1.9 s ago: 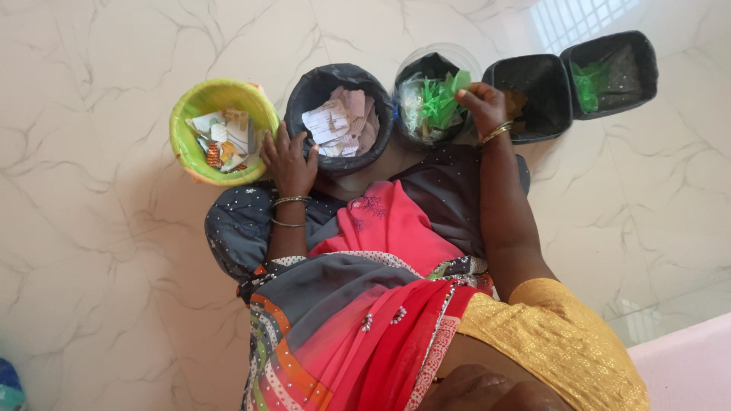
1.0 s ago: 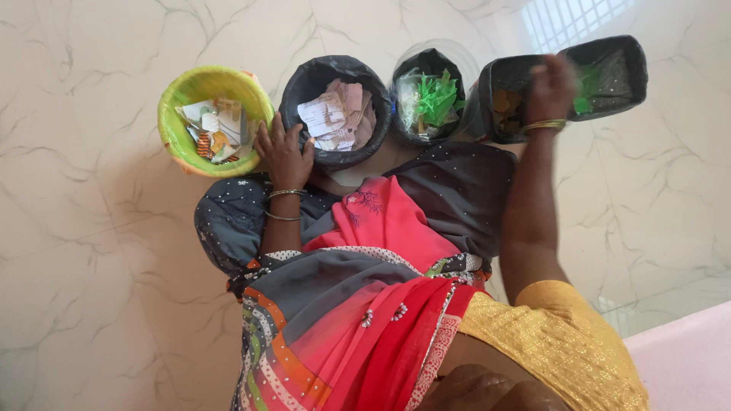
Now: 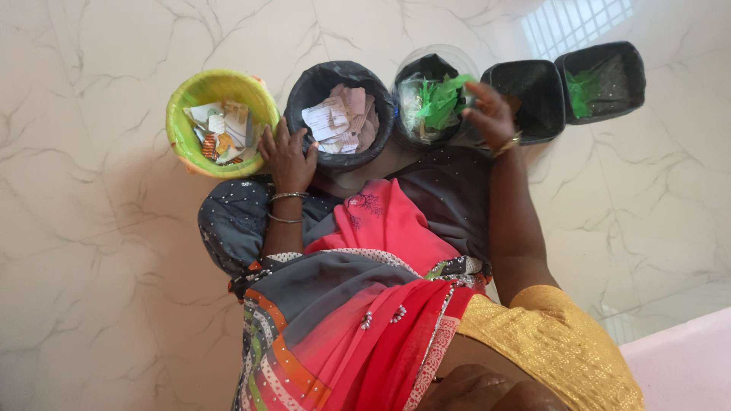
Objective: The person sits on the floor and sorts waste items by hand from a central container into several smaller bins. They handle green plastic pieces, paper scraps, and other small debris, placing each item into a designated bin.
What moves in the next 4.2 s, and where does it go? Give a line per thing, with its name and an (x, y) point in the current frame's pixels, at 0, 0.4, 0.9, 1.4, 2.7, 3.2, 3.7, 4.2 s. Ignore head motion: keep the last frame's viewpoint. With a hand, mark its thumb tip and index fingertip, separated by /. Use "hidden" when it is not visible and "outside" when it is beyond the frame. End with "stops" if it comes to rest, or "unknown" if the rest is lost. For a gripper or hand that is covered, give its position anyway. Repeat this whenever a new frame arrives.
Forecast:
jagged green plastic piece: (447, 97) (599, 62) hidden hidden hidden hidden hidden hidden
pointed green plastic piece: hidden hidden hidden hidden hidden hidden (438, 105) (452, 83)
right hand: (463, 114)/(468, 85) (590, 87)/(619, 61) (577, 82)/(588, 68) (448, 120)/(439, 112) (449, 119)/(444, 103) (437, 131)/(439, 122) (446, 120)/(442, 99) (472, 106)/(468, 82)

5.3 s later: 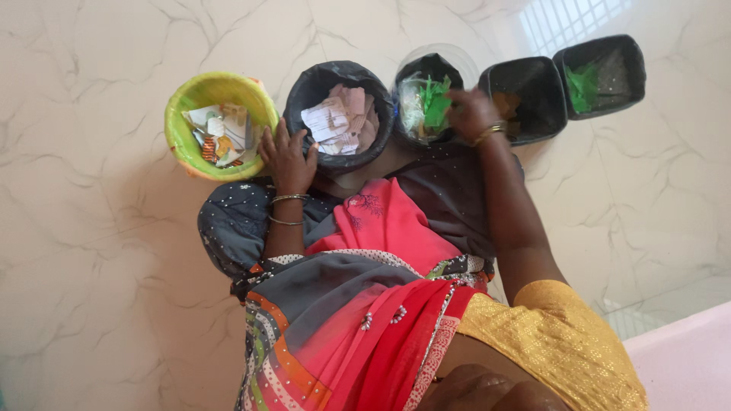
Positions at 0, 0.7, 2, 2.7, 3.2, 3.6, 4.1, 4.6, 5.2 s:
oblong green plastic piece: (437, 107) (447, 94) hidden hidden hidden hidden hidden hidden hidden
long green plastic strip: hidden hidden (436, 100) (495, 60) (639, 64) hidden hidden hidden hidden
small blue plastic piece: hidden hidden hidden hidden hidden hidden hidden (444, 89) (611, 70)
right hand: (452, 108)/(452, 93) (451, 117)/(456, 96) (426, 128)/(432, 113) (490, 88)/(504, 67) (607, 86)/(637, 69) (538, 81)/(542, 70) (440, 125)/(440, 111) (446, 119)/(447, 100) (575, 93)/(604, 71)

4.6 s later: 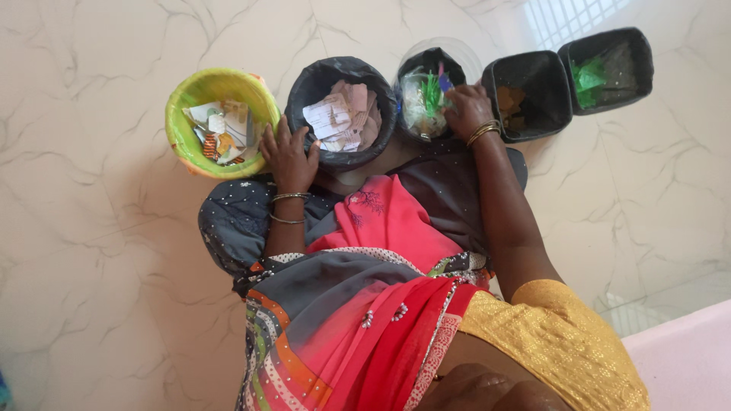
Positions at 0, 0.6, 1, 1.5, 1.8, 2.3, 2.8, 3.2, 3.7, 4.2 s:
small blue plastic piece: (444, 82) (617, 59) (585, 79) (585, 79) (585, 79) hidden hidden hidden hidden hidden
curved green plastic piece: hidden hidden (432, 86) (435, 85) (436, 80) (566, 46) (586, 69) stops
right hand: (447, 112)/(448, 94) (580, 84)/(609, 60) (473, 80)/(477, 68) (419, 116)/(422, 99) (427, 106)/(433, 85) (560, 72)/(572, 48) (613, 85)/(626, 71) (491, 76)/(492, 68) (428, 116)/(426, 104) (447, 98)/(448, 80)

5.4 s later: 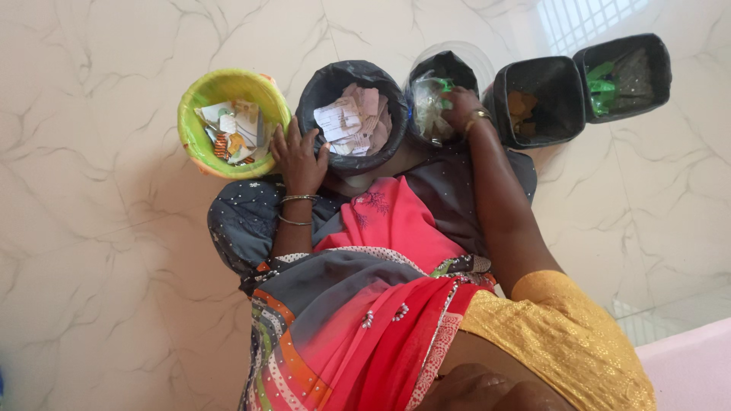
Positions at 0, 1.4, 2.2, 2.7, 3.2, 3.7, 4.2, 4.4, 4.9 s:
square bin with black liner: (539, 102) (534, 95) (571, 47) (461, 65) (469, 52) (568, 39) (576, 42) (546, 61) (536, 85)
right hand: (442, 111)/(442, 97) (521, 147)/(526, 127) (584, 104)/(599, 99) (514, 98)/(491, 91) (520, 92)/(492, 83) (570, 82)/(587, 77) (565, 88)/(573, 80) (539, 104)/(548, 95) (532, 137)/(532, 121)

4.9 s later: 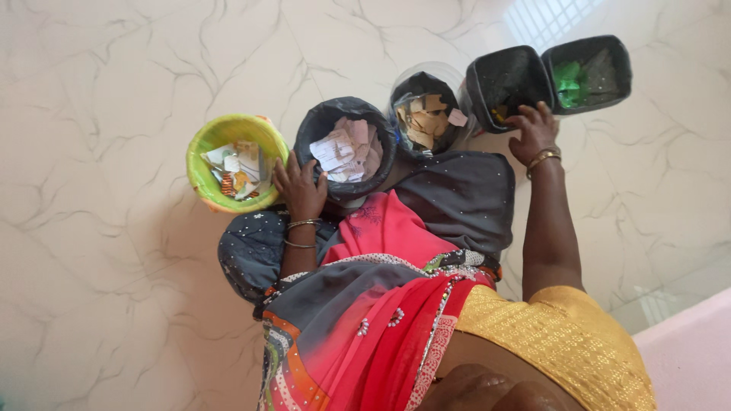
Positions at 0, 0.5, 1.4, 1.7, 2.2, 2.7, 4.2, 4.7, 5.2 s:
right hand: (515, 137)/(511, 122) (425, 137)/(419, 125) (418, 143)/(413, 138) (418, 150)/(412, 139) (421, 136)/(420, 135) (440, 117)/(434, 108) (415, 153)/(411, 139) (421, 129)/(419, 123) (420, 140)/(417, 131)

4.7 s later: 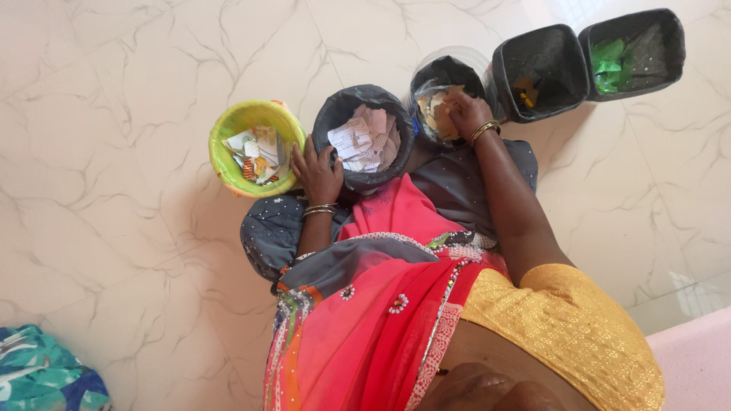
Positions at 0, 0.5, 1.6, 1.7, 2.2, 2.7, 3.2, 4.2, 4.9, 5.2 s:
right hand: (449, 108)/(447, 102) (448, 121)/(446, 110) (505, 78)/(502, 73) (459, 109)/(454, 98) (445, 132)/(445, 107) (451, 112)/(451, 106) (503, 75)/(510, 68) (434, 136)/(424, 127) (485, 81)/(486, 83) (485, 82)/(484, 82)

